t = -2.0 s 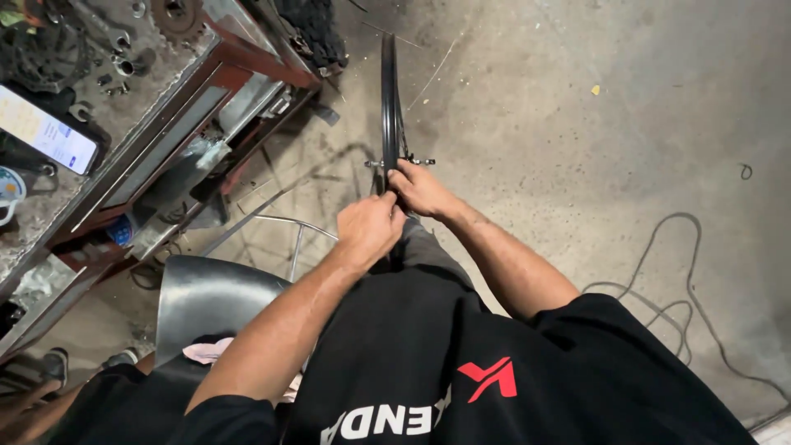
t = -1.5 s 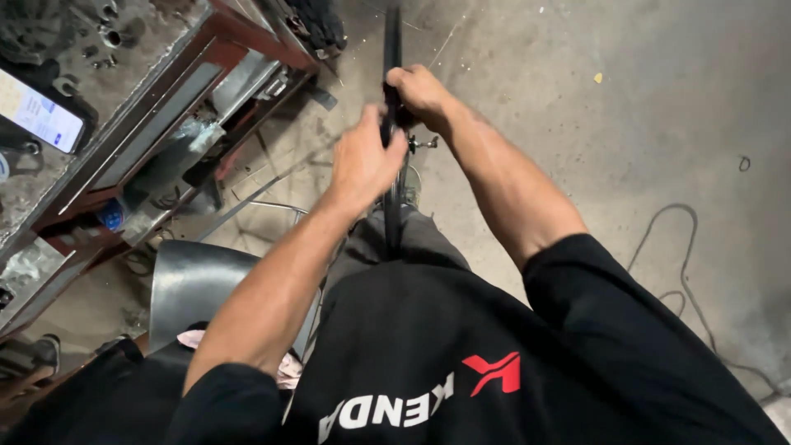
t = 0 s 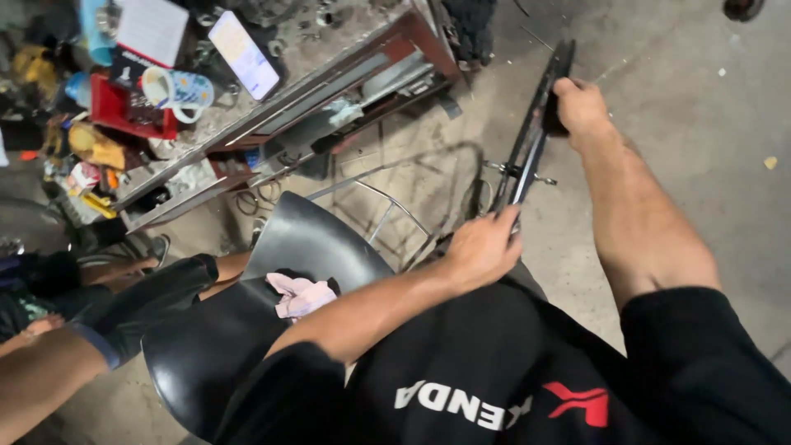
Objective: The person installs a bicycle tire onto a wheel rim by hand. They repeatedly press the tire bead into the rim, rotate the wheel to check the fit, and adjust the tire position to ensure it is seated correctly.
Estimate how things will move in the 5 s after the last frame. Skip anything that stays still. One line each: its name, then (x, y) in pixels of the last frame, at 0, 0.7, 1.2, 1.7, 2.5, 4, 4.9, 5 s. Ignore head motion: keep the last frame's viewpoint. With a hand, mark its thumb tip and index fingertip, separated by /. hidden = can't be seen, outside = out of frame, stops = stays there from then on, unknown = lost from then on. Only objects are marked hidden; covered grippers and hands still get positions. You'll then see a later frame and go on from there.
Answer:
black spoked bicycle wheel: (520, 172) (525, 167) (528, 160) (535, 157) (530, 162) (525, 170) stops
left hand: (516, 235)/(515, 212) (504, 247)/(506, 221) (505, 235)/(504, 228) (550, 163)/(541, 126) (505, 245)/(501, 241) (495, 251)/(494, 242) (501, 258)/(502, 236) (498, 254)/(498, 232)
right hand: (556, 91)/(547, 87) (553, 86)/(543, 88) (513, 199)/(519, 182) (556, 79)/(553, 75) (506, 215)/(516, 198) (504, 219)/(504, 213) (557, 99)/(545, 99) (554, 94)/(547, 94)

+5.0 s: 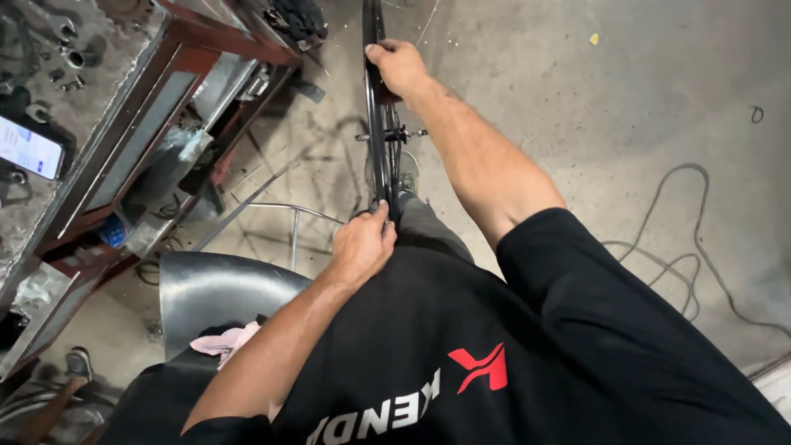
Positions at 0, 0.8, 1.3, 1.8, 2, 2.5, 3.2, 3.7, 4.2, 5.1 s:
black spoked bicycle wheel: (383, 135) (397, 134) (389, 135) (388, 133) (391, 130) (386, 141) (381, 135) (385, 123) (387, 130) (403, 120)
roll of black tape: (363, 216) (380, 79) (372, 220) (375, 197) (376, 188) (379, 162) hidden hidden (369, 222) (372, 176)
left hand: (390, 224)/(385, 202) (391, 84)/(382, 53) (399, 233)/(391, 206) (394, 223)/(393, 212) (396, 215)/(392, 206) (391, 163)/(377, 133) (387, 225)/(386, 204) (394, 187)/(385, 171) (393, 238)/(385, 211) (383, 210)/(379, 194)
right hand: (370, 48)/(366, 50) (385, 39)/(381, 60) (377, 35)/(371, 53) (384, 191)/(391, 163) (390, 180)/(391, 154) (376, 44)/(371, 61) (369, 69)/(382, 42) (375, 143)/(380, 127) (372, 34)/(375, 50) (377, 176)/(383, 149)

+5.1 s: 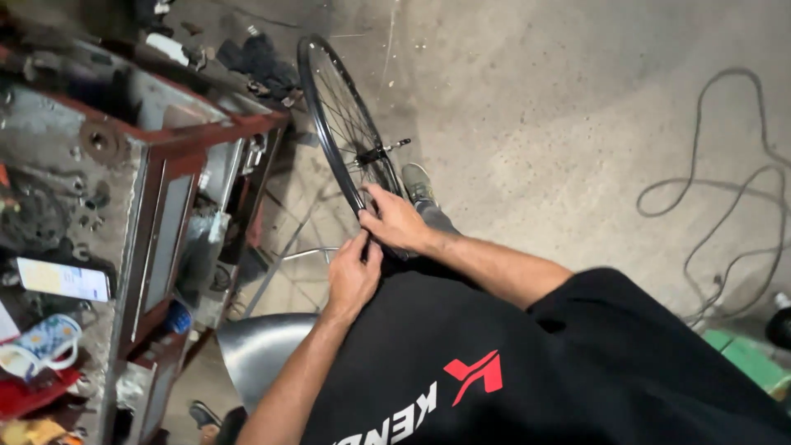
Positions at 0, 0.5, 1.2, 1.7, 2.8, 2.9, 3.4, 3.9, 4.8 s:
black spoked bicycle wheel: (368, 156) (363, 170) (366, 170) (372, 162) (362, 168) (359, 169) (358, 163) (365, 173) (374, 164)
roll of black tape: (346, 222) (338, 198) (370, 251) hidden (371, 251) (370, 250) (370, 255) (370, 261) (379, 247)
left hand: (376, 244)/(371, 229) (351, 192)/(329, 169) (394, 265)/(384, 239) (396, 250)/(394, 240) (393, 264)/(385, 240) (393, 261)/(384, 239) (386, 247)/(376, 229) (392, 280)/(380, 252) (392, 256)/(371, 228)
right hand: (360, 215)/(360, 187) (314, 88)/(316, 89) (327, 86)/(325, 83) (383, 223)/(385, 205) (327, 92)/(331, 107) (316, 94)/(326, 112) (367, 210)/(371, 194) (325, 87)/(326, 100) (364, 212)/(375, 208)

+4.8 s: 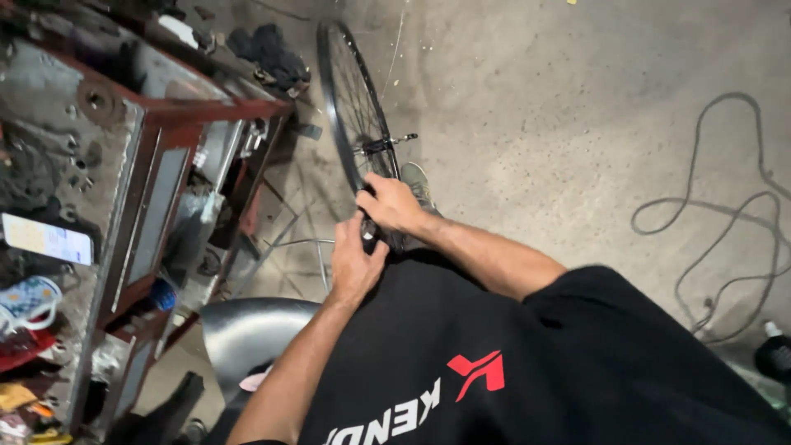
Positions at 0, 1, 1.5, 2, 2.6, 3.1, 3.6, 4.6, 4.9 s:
black spoked bicycle wheel: (368, 147) outside outside outside outside outside outside (558, 199) (516, 203)
roll of black tape: (368, 231) outside outside hidden hidden hidden outside (555, 212) (518, 208)
left hand: (380, 242)/(361, 211) outside outside unknown

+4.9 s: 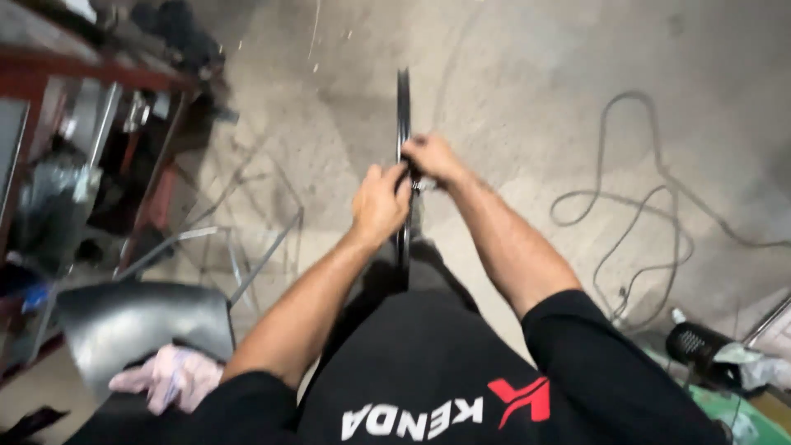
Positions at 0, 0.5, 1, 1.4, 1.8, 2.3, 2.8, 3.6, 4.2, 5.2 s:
black spoked bicycle wheel: (407, 180) (383, 184) (376, 185) (384, 169) (400, 167) (397, 171) (415, 173) (407, 175) (434, 166) (443, 165)
roll of black tape: (402, 182) hidden hidden hidden hidden hidden (410, 134) (429, 143) (442, 150) hidden
left hand: (406, 181)/(404, 168) (391, 283)/(384, 261) (394, 276)/(390, 254) (393, 212)/(390, 208) (409, 239)/(399, 217) (404, 252)/(402, 236) (421, 133)/(415, 103) (413, 265)/(409, 239) (453, 154)/(439, 127) (430, 253)/(431, 236)
right hand: (398, 145)/(403, 152) (371, 139)/(366, 145) (373, 195)/(372, 175) (385, 184)/(386, 176) (396, 112)/(394, 126) (390, 208)/(402, 185) (414, 103)/(414, 122) (409, 187)/(410, 173) (443, 96)/(440, 110) (433, 198)/(430, 195)

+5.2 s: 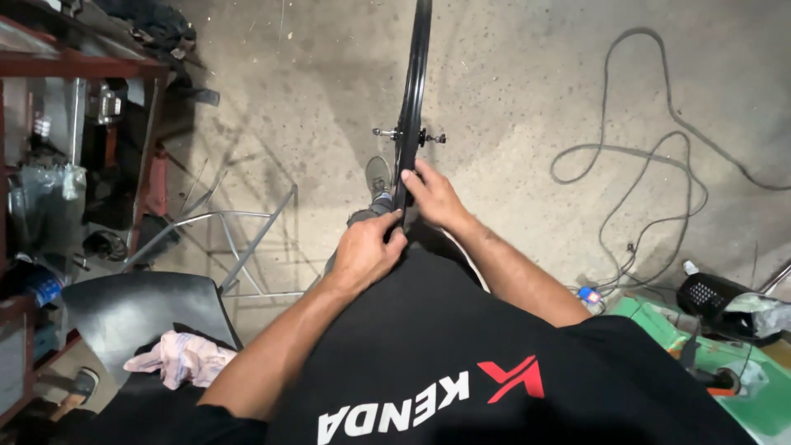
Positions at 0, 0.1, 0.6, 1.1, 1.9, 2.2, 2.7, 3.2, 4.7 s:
roll of black tape: hidden hidden hidden hidden hidden (371, 232) (389, 214) (412, 191) (385, 227)
left hand: (400, 231)/(403, 212) (399, 226)/(403, 205) (401, 258)/(400, 241) (403, 250)/(403, 232) (399, 222)/(391, 195) (399, 247)/(393, 222) (401, 237)/(394, 212) (421, 199)/(414, 158) (409, 252)/(402, 221)
right hand: (402, 172)/(401, 169) (402, 159)/(394, 176) (422, 167)/(389, 184) (399, 207)/(388, 200) (401, 55)/(388, 65) (395, 57)/(387, 60) (393, 202)/(396, 185) (420, 43)/(413, 61) (415, 39)/(417, 47)

